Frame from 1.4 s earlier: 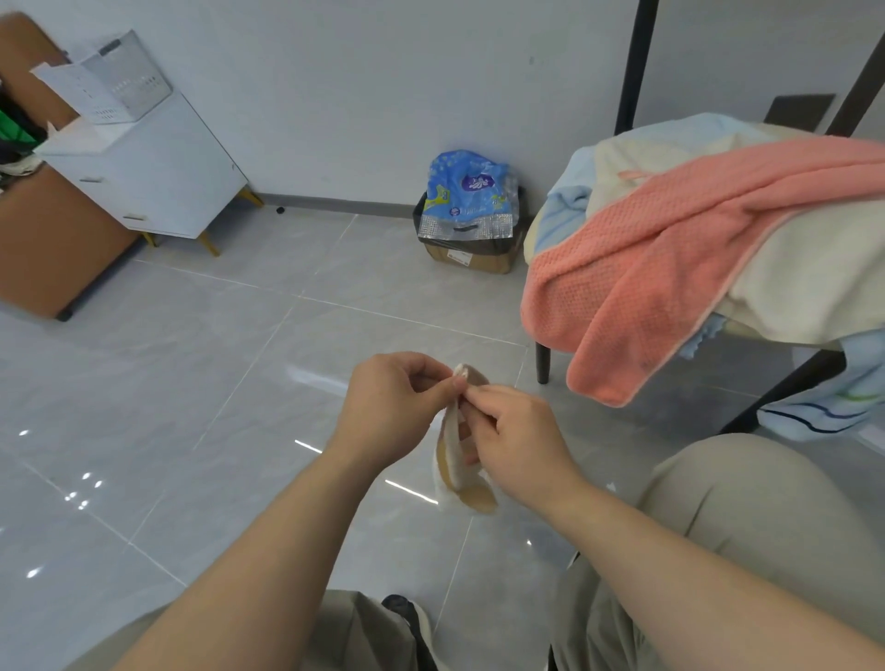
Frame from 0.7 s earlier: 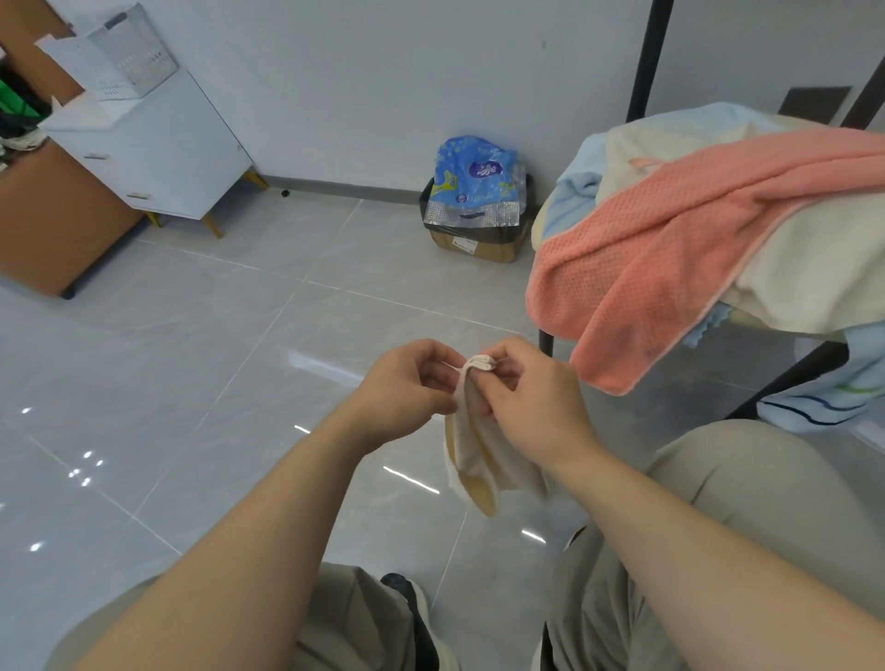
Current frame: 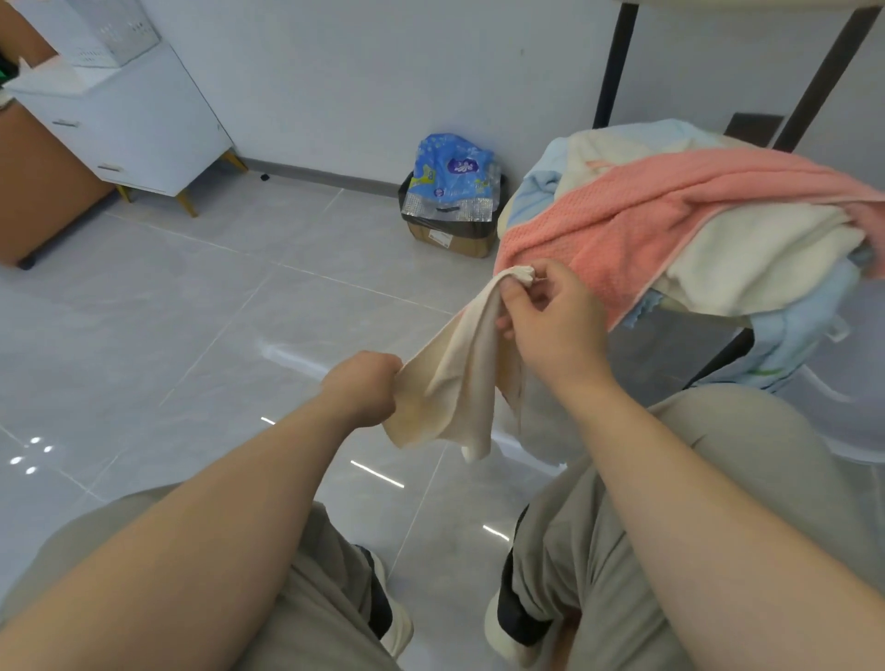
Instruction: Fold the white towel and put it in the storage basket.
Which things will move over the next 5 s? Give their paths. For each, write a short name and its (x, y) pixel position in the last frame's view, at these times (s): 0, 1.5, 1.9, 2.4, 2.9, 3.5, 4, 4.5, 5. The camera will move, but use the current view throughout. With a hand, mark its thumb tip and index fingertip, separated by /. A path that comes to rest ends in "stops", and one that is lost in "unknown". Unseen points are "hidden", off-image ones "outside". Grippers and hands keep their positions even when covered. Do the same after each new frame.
cream white towel: (459, 374) (472, 376) (450, 374) (450, 408) (541, 454) (432, 378) (454, 378) (422, 400) (429, 377)
left hand: (375, 393)/(388, 394) (334, 341)/(316, 349) (304, 322)/(288, 327) (298, 370)/(284, 360) (502, 365)/(496, 349) (389, 258)/(399, 257) (402, 295)/(415, 281) (380, 287)/(388, 278) (354, 286)/(378, 274)
right hand: (505, 277)/(506, 283) (580, 307)/(578, 315) (573, 318)/(577, 324) (558, 319)/(558, 330) (483, 357)/(504, 350) (483, 390)/(487, 392) (505, 399)/(507, 379) (518, 419)/(504, 415) (528, 423)/(519, 420)

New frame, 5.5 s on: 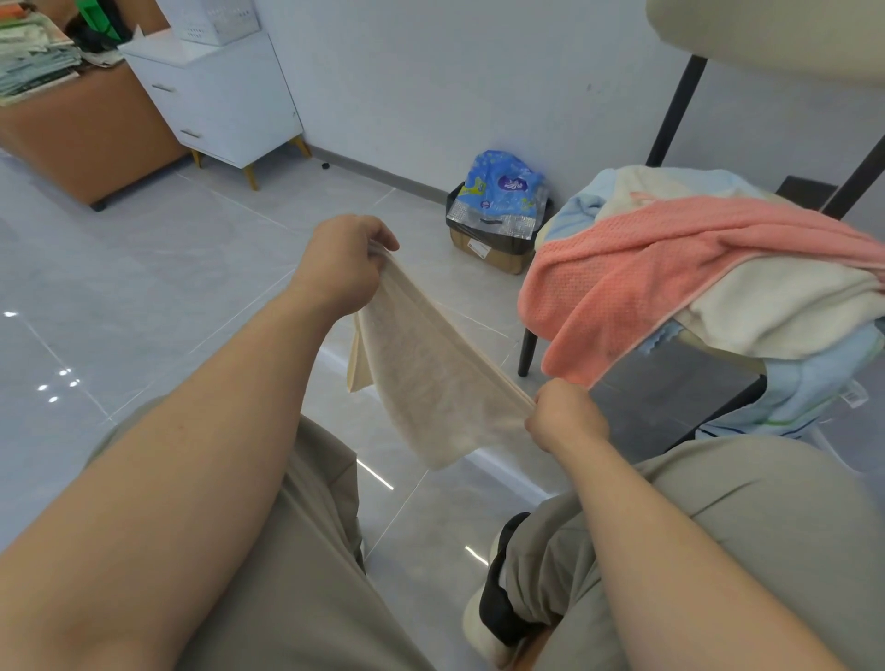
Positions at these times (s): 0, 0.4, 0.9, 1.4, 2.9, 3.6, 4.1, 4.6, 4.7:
cream white towel: (434, 371) (433, 362) (449, 371) (410, 384) (454, 415) (460, 419) (450, 419) (469, 421) (470, 421)
left hand: (365, 252)/(390, 245) (322, 261)/(343, 252) (301, 300)/(327, 294) (317, 285)/(310, 289) (468, 347)/(454, 332) (464, 350)/(453, 338) (463, 366)/(447, 340) (409, 387)/(422, 388) (403, 399)/(411, 398)
right hand: (548, 416)/(541, 409) (569, 382)/(554, 380) (578, 364)/(553, 350) (495, 375)/(467, 386) (474, 371)/(487, 348) (480, 361)/(495, 349) (472, 374)/(469, 343) (481, 377)/(477, 357) (486, 378)/(484, 360)

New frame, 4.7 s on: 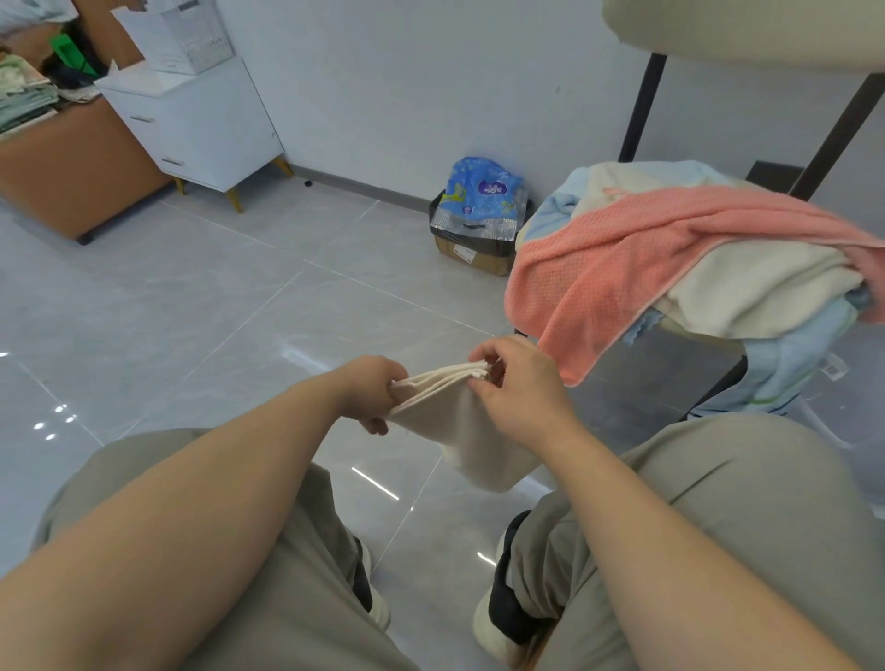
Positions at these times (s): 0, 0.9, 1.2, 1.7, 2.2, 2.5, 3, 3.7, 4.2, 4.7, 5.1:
cream white towel: (462, 422) (461, 411) (462, 418) (467, 436) (431, 410) (445, 384) (429, 385) (404, 352) (418, 351) (413, 349) (437, 327)
left hand: (395, 406)/(403, 405) (406, 384)/(403, 385) (393, 389)/(400, 390) (453, 379)/(459, 375) (406, 343)/(428, 346) (393, 323)/(420, 322) (377, 298)/(405, 292) (283, 304)/(294, 295) (286, 307)/(293, 295) (283, 305)/(291, 296) (312, 297)/(311, 279)
right hand: (473, 379)/(470, 362) (515, 377)/(507, 361) (495, 376)/(491, 365) (487, 406)/(483, 405) (467, 441)/(474, 427) (488, 428)/(490, 418) (479, 438)/(475, 437) (531, 373)/(519, 376) (553, 340)/(535, 341) (518, 367)/(520, 346) (557, 294)/(554, 299)

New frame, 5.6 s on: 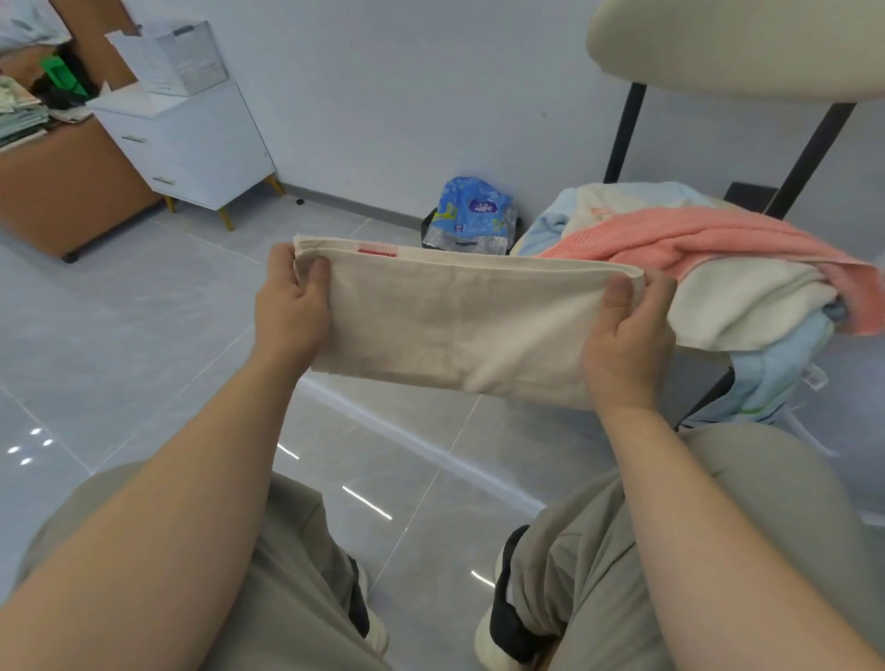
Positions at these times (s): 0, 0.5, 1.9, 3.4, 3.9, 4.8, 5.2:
cream white towel: (459, 325) (445, 396) (465, 407) (429, 434) (255, 106) outside outside
left hand: (315, 258)/(314, 255) (336, 348)/(340, 339) (455, 382)/(457, 335) (390, 421)/(422, 417) (217, 72)/(234, 69) outside outside
right hand: (627, 277)/(633, 276) (551, 357)/(540, 349) (471, 411)/(466, 341) (441, 444)/(450, 432) (331, 120)/(325, 116) unknown

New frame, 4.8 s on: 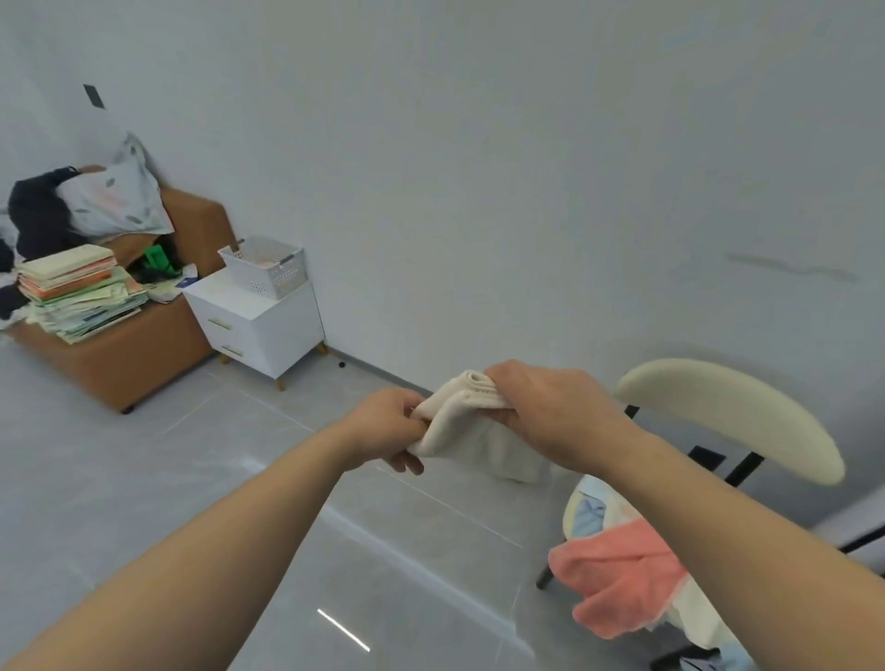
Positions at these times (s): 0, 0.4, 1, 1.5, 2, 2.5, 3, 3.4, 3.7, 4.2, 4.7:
cream white towel: (473, 429) (418, 390) (313, 269) (244, 209) (249, 203) (237, 201) (255, 235) (258, 243) (256, 242) (257, 240) (230, 209)
left hand: (424, 429)/(435, 434) (360, 398)/(384, 397) (275, 298)/(287, 300) (236, 218)/(243, 232) (244, 208)/(249, 209) (227, 223)/(244, 220) (251, 262)/(269, 255) (253, 270)/(271, 263) (254, 265)/(271, 259) (252, 260)/(269, 259) (266, 238)/(274, 241)
right hand: (479, 398)/(485, 377) (435, 376)/(441, 361) (314, 247)/(325, 249) (278, 200)/(282, 219) (281, 219)/(290, 234) (251, 228)/(266, 226) (267, 265)/(283, 258) (269, 274)/(286, 267) (273, 270)/(286, 262) (270, 264)/(283, 259) (267, 246)/(267, 251)

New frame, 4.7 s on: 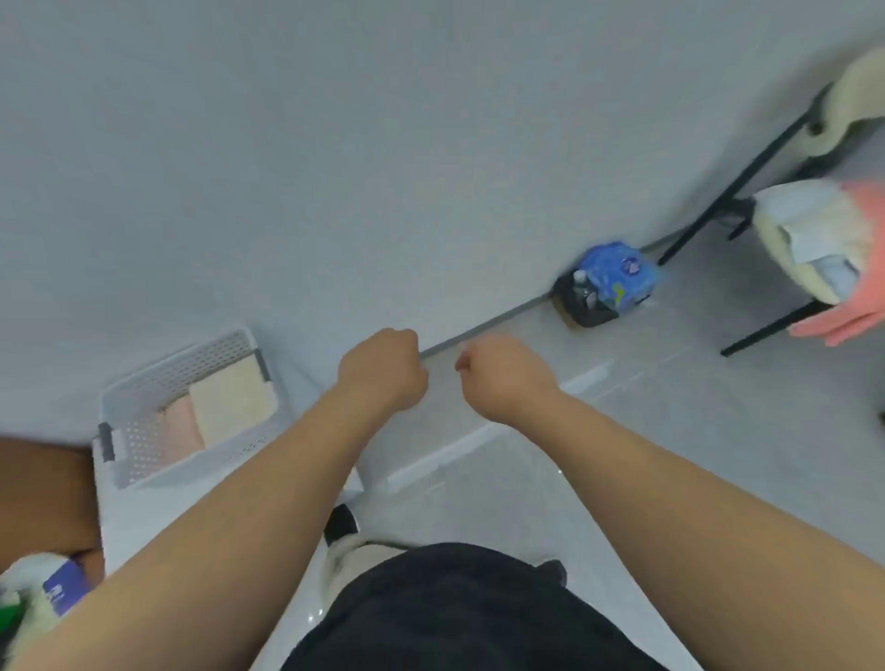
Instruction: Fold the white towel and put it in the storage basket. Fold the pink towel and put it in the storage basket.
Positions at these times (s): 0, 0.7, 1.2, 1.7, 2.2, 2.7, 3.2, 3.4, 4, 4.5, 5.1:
coral pink towel: (857, 277) (857, 277) (857, 277) (857, 277) (845, 271) (835, 269) outside outside outside outside outside
left hand: (419, 363)/(409, 351) outside outside outside outside outside outside outside outside outside outside
right hand: (474, 373)/(462, 380) outside outside outside outside outside outside outside outside outside outside

